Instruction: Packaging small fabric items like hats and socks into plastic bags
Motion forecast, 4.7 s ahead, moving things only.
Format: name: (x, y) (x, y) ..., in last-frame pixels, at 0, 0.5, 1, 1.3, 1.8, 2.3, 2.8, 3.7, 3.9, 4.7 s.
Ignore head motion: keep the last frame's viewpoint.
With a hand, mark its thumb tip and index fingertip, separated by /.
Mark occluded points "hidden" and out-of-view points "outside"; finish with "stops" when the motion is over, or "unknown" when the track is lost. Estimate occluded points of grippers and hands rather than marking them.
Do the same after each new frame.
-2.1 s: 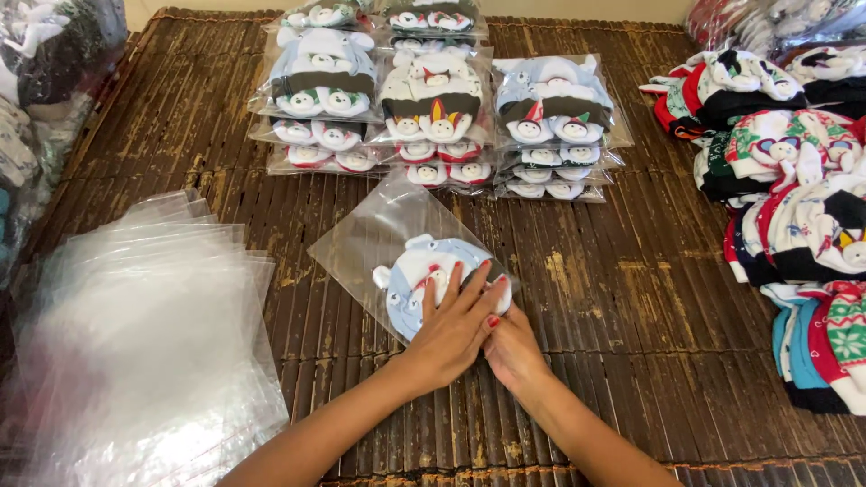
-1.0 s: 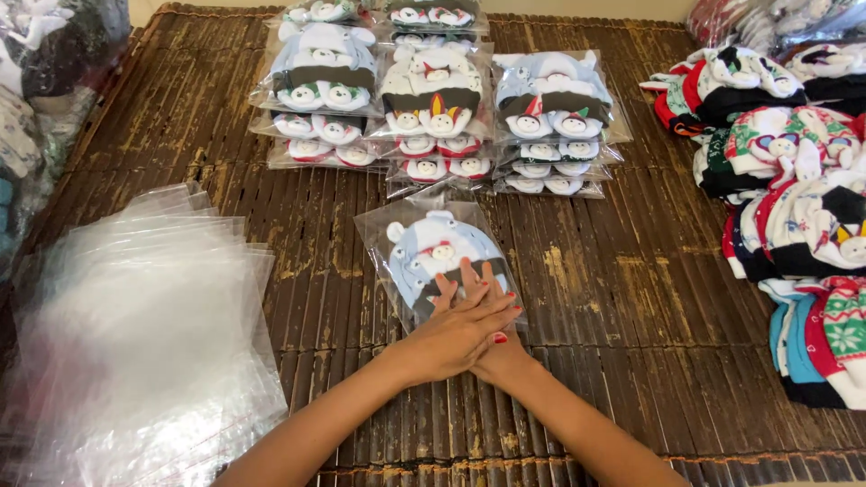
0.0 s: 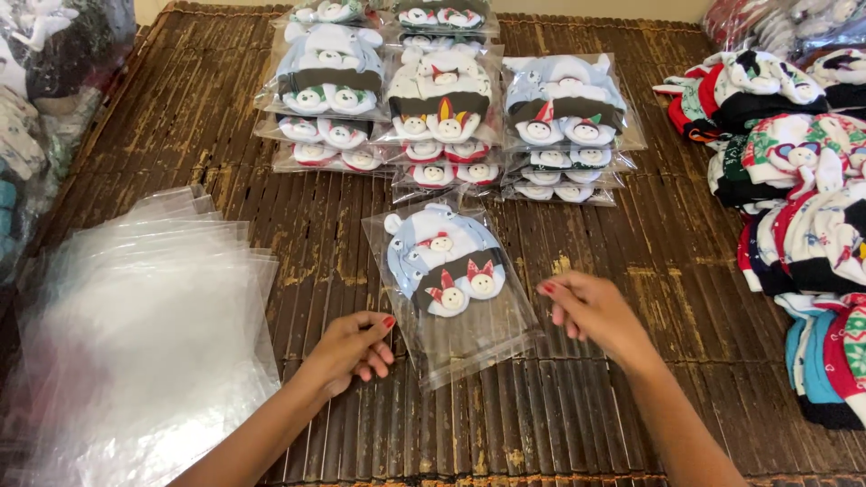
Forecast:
clear plastic bag: (452, 291) (449, 287) (446, 270) (444, 273) (446, 276) (445, 281) (447, 195) (437, 72) stops
blue hat set with red-eared booties: (444, 260) (442, 260) (446, 269) (444, 273) (446, 276) (445, 279) (447, 195) (437, 72) stops
left hand: (385, 323)/(393, 322) (396, 322)/(394, 322) (369, 317)/(384, 317) (360, 337)/(378, 318) (386, 303)/(375, 285) (401, 306)/(396, 272) (376, 227)/(385, 195) (479, 180)/(480, 176) (540, 222)/(535, 221) (549, 180)/(542, 179)
right hand: (551, 292)/(540, 294) (523, 283)/(526, 293) (527, 315)/(521, 317) (517, 311)/(513, 313) (507, 300)/(511, 281) (504, 310)/(505, 274) (519, 242)/(499, 219) (544, 115)/(529, 90) (572, 159)/(554, 99) (564, 158)/(554, 90)

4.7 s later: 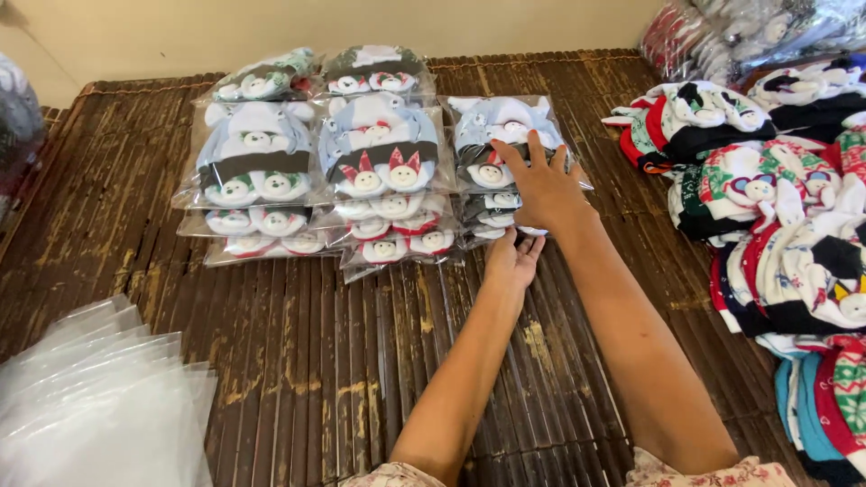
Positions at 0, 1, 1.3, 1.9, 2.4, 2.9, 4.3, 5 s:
stack of bagged hat sets: (511, 165) (485, 108) (481, 150) stops
pile of festive patterned hats: (828, 409) (828, 409) (828, 409) (864, 408) (849, 450) (703, 416) outside outside
blue eared hat with black brim: hidden hidden hidden outside outside (765, 404) (730, 366) (421, 471)
blue bootie with snowman face: hidden hidden hidden hidden hidden (733, 367) hidden (387, 468)
blue bootie with snowman face: hidden hidden hidden hidden hidden (839, 420) hidden outside
left hand: (511, 224)/(505, 222) (508, 213)/(492, 212) (485, 308)/(492, 301) (357, 486)/(377, 483) (360, 485)/(379, 478) (362, 479)/(381, 473) (350, 466)/(380, 465) (388, 421)/(376, 372)
right hand: (520, 215)/(501, 144) (505, 166)/(491, 94) (588, 308)/(561, 246) (782, 437)/(786, 419) (734, 466)/(728, 447) (579, 418)/(577, 405) (794, 377)/(803, 322) (462, 385)/(476, 379)

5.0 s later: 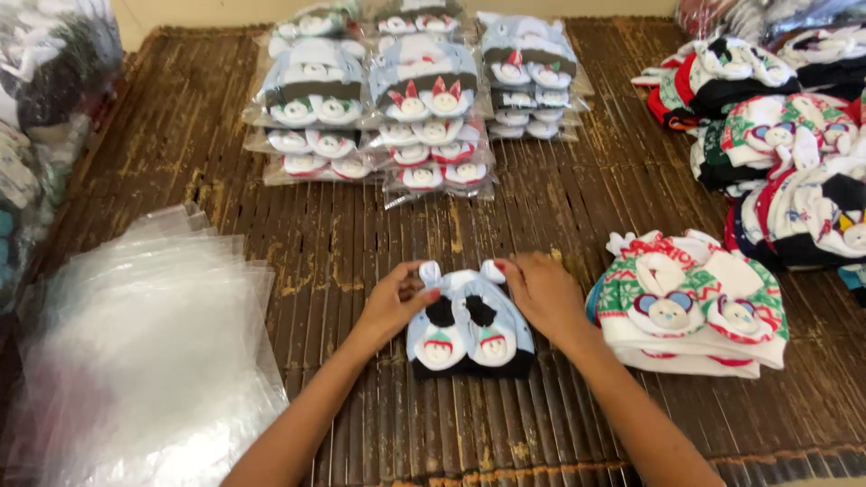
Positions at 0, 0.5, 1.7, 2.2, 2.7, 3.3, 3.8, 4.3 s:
blue eared hat with black brim: (470, 322) (459, 319) (462, 302) (462, 302) (462, 302) (457, 303) (468, 298) (476, 290)
blue bootie with snowman face: (438, 331) (431, 337) (434, 310) (436, 311) (507, 259) (483, 278) (495, 264) (460, 355)
blue bootie with snowman face: (489, 329) (479, 327) (501, 259) (552, 281) stops
left hand: (441, 295)/(430, 264) (435, 312)/(419, 260) (424, 288)/(432, 277) (422, 286)/(430, 274) (446, 296)/(450, 295) (458, 352)/(458, 351) (451, 333)/(455, 325) (451, 310)/(453, 308)
right hand: (502, 267)/(512, 270) (475, 310)/(483, 287) (526, 276)/(501, 252) (495, 315)/(478, 284) (530, 261)/(520, 250) (494, 293)/(495, 271) (506, 276)/(507, 260) (467, 374)/(465, 359)

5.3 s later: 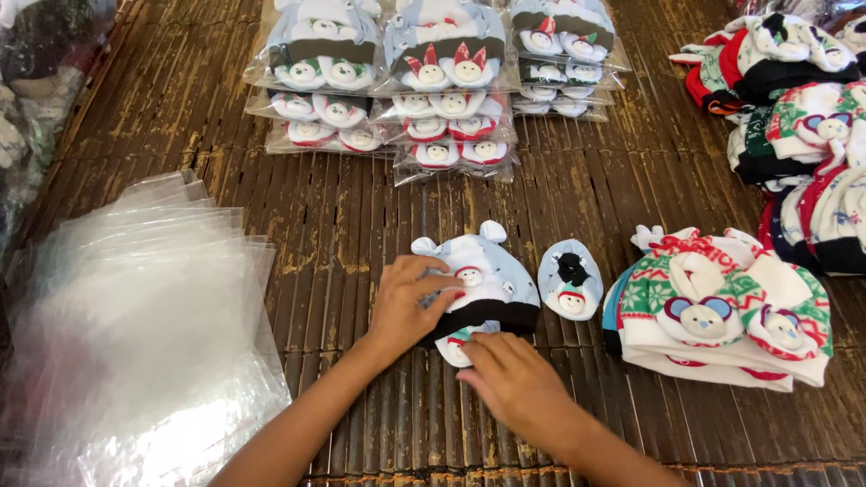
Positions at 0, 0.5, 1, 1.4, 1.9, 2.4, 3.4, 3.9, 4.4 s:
left hand: (455, 295)/(461, 286) (459, 314)/(479, 301) (423, 258)/(424, 223) (431, 243)/(425, 235) (463, 219)/(448, 228) (509, 218)/(499, 208) (472, 236)/(451, 223) (451, 210)/(446, 199) (479, 334)/(480, 311)
right hand: (461, 376)/(463, 346) (472, 376)/(462, 356) (446, 371)/(444, 314) (446, 371)/(441, 322) (446, 371)/(439, 324) (446, 371)/(441, 324) (446, 368)/(440, 321) (541, 312)/(555, 267) (557, 288)/(563, 282)

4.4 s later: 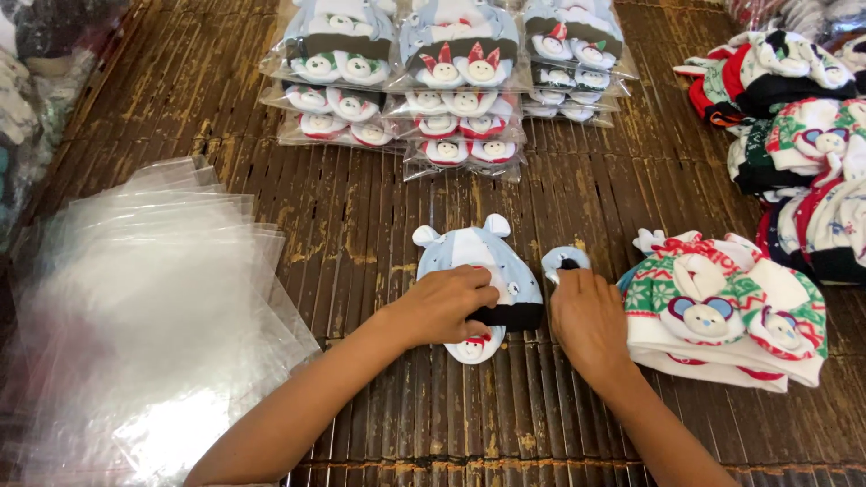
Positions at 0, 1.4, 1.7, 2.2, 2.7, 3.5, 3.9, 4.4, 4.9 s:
blue bootie with snowman face: (566, 273) (514, 341) (504, 346) stops
left hand: (483, 330)/(484, 306) (443, 350)/(468, 340) (438, 353)/(451, 341) (441, 349)/(449, 340) (423, 364)/(437, 355) (477, 334)/(473, 328) (441, 320)/(456, 310) (433, 331)/(448, 315) (420, 350)/(434, 339)
right hand: (560, 286)/(566, 281) (532, 361)/(517, 335) (519, 336)/(504, 307) (490, 325)/(475, 299) (548, 299)/(536, 277) (530, 335)/(529, 299) (517, 333)/(509, 312) (525, 334)/(512, 319) (505, 330)/(488, 313)

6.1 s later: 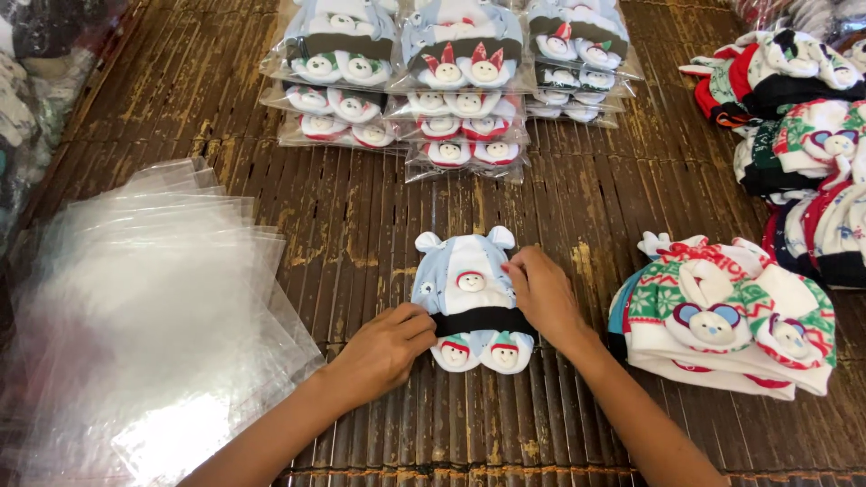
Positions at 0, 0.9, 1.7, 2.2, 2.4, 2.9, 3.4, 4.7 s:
left hand: (411, 352)/(428, 343) (488, 312)/(491, 277) (463, 243)/(464, 221) (471, 245)/(467, 230) (467, 242)/(463, 228) (440, 226)/(455, 205) (426, 218)/(443, 192) (424, 277)/(424, 281)
right hand: (509, 271)/(515, 271) (510, 234)/(514, 234) (458, 317)/(464, 271) (452, 322)/(454, 274) (450, 323)/(453, 275) (451, 322)/(441, 283) (449, 322)/(440, 281) (441, 316)/(436, 308)

